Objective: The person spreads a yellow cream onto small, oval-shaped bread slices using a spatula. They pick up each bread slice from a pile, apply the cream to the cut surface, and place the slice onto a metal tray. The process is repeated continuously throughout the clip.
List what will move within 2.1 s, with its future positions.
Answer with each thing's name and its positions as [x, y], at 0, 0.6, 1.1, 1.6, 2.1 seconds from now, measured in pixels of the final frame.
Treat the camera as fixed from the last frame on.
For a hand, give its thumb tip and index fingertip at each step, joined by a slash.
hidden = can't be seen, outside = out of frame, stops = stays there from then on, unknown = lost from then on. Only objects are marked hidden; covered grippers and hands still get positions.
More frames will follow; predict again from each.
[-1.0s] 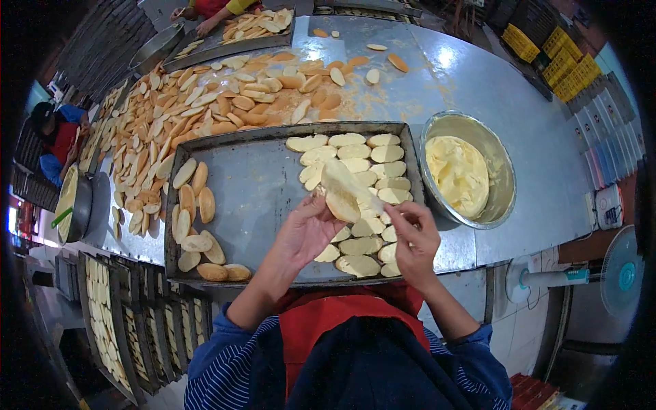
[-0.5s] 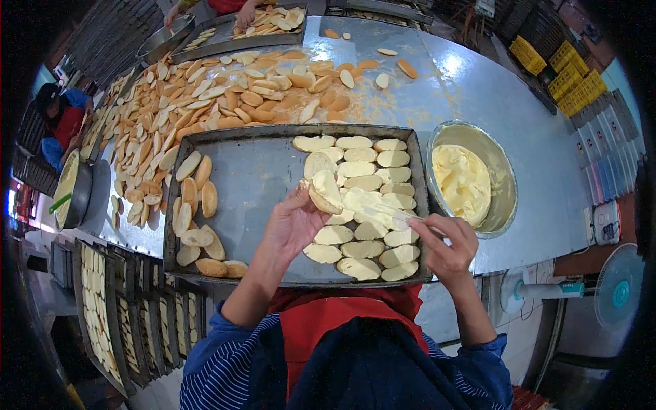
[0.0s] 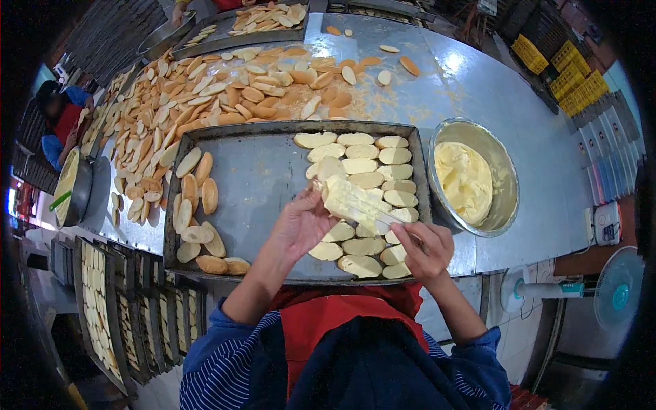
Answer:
oval bread slice with cream: [330, 193] [307, 220] [292, 262] [315, 268] [319, 266]
clear plastic spatula: [366, 209] [393, 187] [412, 204] [420, 202] [462, 197]
left hand: [316, 189]/[327, 175] [295, 224]/[293, 195] [286, 273]/[280, 244] [290, 272]/[294, 256] [220, 221]/[221, 221]
right hand: [411, 242]/[399, 225] [424, 227]/[415, 205] [434, 238]/[432, 223] [438, 233]/[438, 218] [470, 227]/[471, 212]

